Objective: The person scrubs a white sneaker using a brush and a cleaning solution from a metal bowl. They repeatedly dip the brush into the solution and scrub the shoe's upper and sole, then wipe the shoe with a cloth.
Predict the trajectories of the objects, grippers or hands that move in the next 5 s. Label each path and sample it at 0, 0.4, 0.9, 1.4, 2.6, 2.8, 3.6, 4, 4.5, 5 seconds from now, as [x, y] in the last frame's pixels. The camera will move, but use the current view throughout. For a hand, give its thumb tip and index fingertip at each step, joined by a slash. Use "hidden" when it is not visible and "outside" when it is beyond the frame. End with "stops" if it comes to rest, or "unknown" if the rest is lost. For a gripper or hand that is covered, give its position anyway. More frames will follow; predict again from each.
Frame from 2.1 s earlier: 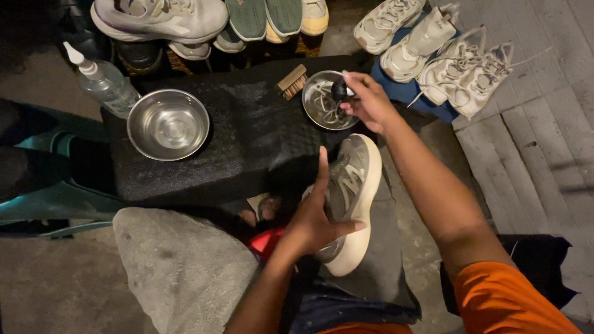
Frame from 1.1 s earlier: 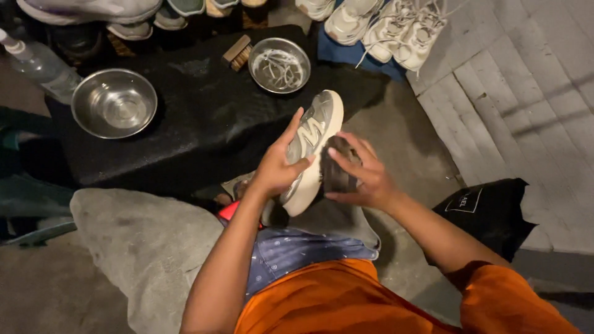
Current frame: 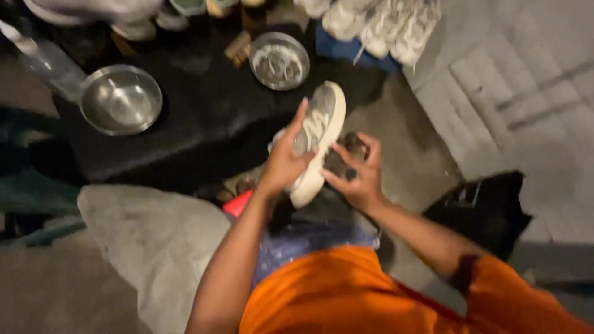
left hand: [316, 150]/[307, 99] [320, 155]/[310, 108] [324, 159]/[316, 112] [319, 162]/[310, 121] [319, 162]/[311, 117] [317, 156]/[311, 115] [317, 158]/[318, 134] [321, 162]/[324, 129] [316, 156]/[316, 125] [310, 161]/[304, 127]
right hand: [323, 173]/[337, 144] [331, 163]/[345, 140] [336, 170]/[352, 145] [324, 172]/[338, 146] [332, 176]/[344, 148] [330, 183]/[341, 151] [335, 163]/[348, 138] [326, 185]/[342, 155] [330, 160]/[347, 135] [320, 167]/[337, 139]

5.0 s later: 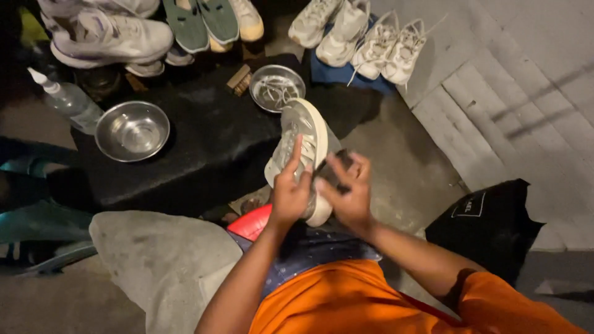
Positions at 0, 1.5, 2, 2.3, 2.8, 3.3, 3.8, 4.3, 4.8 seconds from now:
grey and white sneaker with cream sole: [303, 156] [307, 164] [300, 161] [302, 165] [300, 171] [284, 173] [282, 169] [300, 170] [305, 163]
dark scrubbing brush: [334, 173] [347, 177] [334, 174] [339, 169] [333, 165] [276, 94] [281, 97] stops
dark grey wiping cloth: [336, 226] [336, 226] [336, 226] [336, 226] [336, 226] [336, 226] [336, 226] [336, 226] [334, 157]
left hand: [307, 180]/[299, 149] [303, 179]/[296, 147] [302, 172]/[295, 137] [302, 174]/[295, 141] [302, 174]/[299, 141] [276, 169]/[246, 151] [289, 173]/[256, 145] [288, 150]/[279, 135] [294, 146]/[290, 126]
right hand: [318, 186]/[332, 158] [346, 173]/[357, 152] [317, 186]/[331, 158] [327, 168]/[338, 151] [318, 172]/[332, 148] [269, 116]/[270, 70] [315, 113]/[334, 85] [361, 176]/[362, 171] [323, 188]/[331, 154]

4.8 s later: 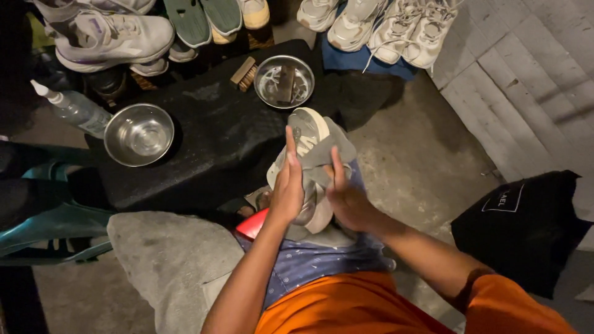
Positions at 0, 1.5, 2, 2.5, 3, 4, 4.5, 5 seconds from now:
grey and white sneaker with cream sole: [304, 167] [296, 172] [298, 171] [303, 174] [311, 174] [294, 172] stops
dark grey wiping cloth: [331, 167] [342, 190] [348, 190] [319, 159] [345, 192] [349, 196] [336, 198] [336, 198]
left hand: [290, 151]/[289, 124] [231, 185]/[256, 138] [233, 196]/[261, 136] [274, 204]/[285, 136] [280, 206]/[279, 134] [231, 195]/[249, 134] [231, 193]/[247, 143] [233, 189]/[249, 143]
right hand: [328, 190]/[339, 149] [418, 217]/[398, 171] [340, 235]/[352, 185] [325, 143]/[335, 107] [364, 194]/[362, 164] [381, 181]/[402, 178] [348, 128]/[366, 105] [344, 102]/[359, 85]

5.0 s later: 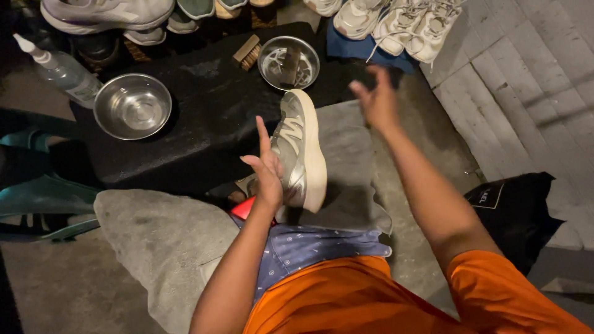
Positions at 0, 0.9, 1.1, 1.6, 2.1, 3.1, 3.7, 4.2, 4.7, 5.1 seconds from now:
grey and white sneaker with cream sole: [299, 152] [293, 154] [290, 147] [275, 142] [296, 143] [289, 168] [300, 167] [304, 179] [318, 165] [327, 156]
dark grey wiping cloth: [346, 167] [346, 167] [346, 167] [346, 167] [346, 167] [354, 174] [341, 156] [358, 173] [338, 192] [338, 192]
left hand: [243, 163]/[256, 119] [228, 177]/[251, 117] [224, 178]/[247, 115] [202, 174]/[226, 115] [229, 178]/[247, 121] [351, 159]/[317, 111] [381, 161]/[340, 120] [330, 154]/[288, 122] [308, 160]/[274, 108] [301, 135]/[304, 96]
right hand: [352, 85]/[368, 69] [394, 101]/[413, 97] [352, 131]/[373, 120] [354, 136]/[371, 106] [350, 164]/[361, 124] [369, 156]/[378, 149] [364, 166]/[350, 152] [426, 198]/[421, 186] [352, 209]/[391, 143] [326, 197]/[417, 144]

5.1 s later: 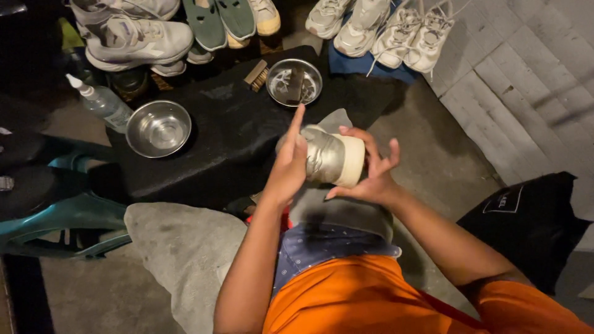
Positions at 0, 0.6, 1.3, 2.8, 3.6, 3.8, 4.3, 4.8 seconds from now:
grey and white sneaker with cream sole: [325, 156] [326, 148] [291, 153] [258, 139] [263, 141] [262, 141] [267, 140] [269, 139]
dark scrubbing brush: [295, 84] [295, 84] [295, 84] [277, 83] [286, 73] [288, 64] [295, 57] [300, 57]
left hand: [300, 137]/[301, 105] [301, 210]/[319, 133] [255, 155]/[257, 116] [229, 159]/[234, 119] [232, 153]/[237, 122] [231, 151]/[237, 119] [229, 153]/[234, 118] [230, 155]/[233, 108]
right hand: [328, 196]/[403, 139] [368, 230]/[363, 179] [318, 89]/[320, 71] [290, 106]/[265, 63] [289, 95]/[274, 51] [280, 73]/[286, 49] [294, 36]/[288, 50] [302, 30]/[299, 52]

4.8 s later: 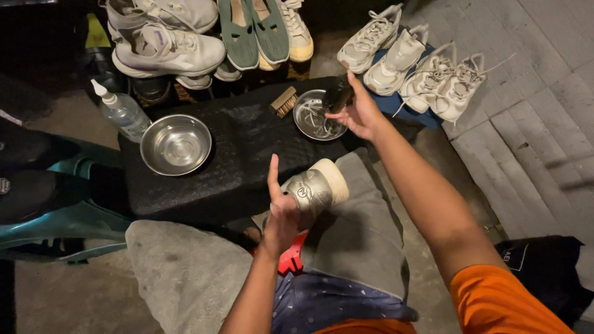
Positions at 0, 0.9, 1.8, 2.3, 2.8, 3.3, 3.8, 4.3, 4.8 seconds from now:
grey and white sneaker with cream sole: [311, 190] [325, 199] [344, 217] [355, 203] [366, 186] [320, 198] [311, 211] stops
dark scrubbing brush: [338, 96] [344, 87] [407, 218] [412, 231] [402, 243] [379, 242] [375, 244] [383, 234] [380, 229]
left hand: [272, 210]/[272, 148] [317, 200]/[301, 150] [408, 215]/[390, 167] [396, 244]/[409, 207] [392, 235]/[404, 205] [373, 206]/[384, 185] [372, 197]/[375, 193] [373, 197]/[371, 190] [370, 196]/[368, 187]
right hand: [349, 72]/[336, 88] [362, 60]/[339, 81] [392, 242]/[403, 193] [409, 254]/[411, 206] [379, 267]/[395, 225] [357, 267]/[373, 231] [354, 266]/[368, 233] [361, 254]/[380, 222] [356, 244]/[388, 208]

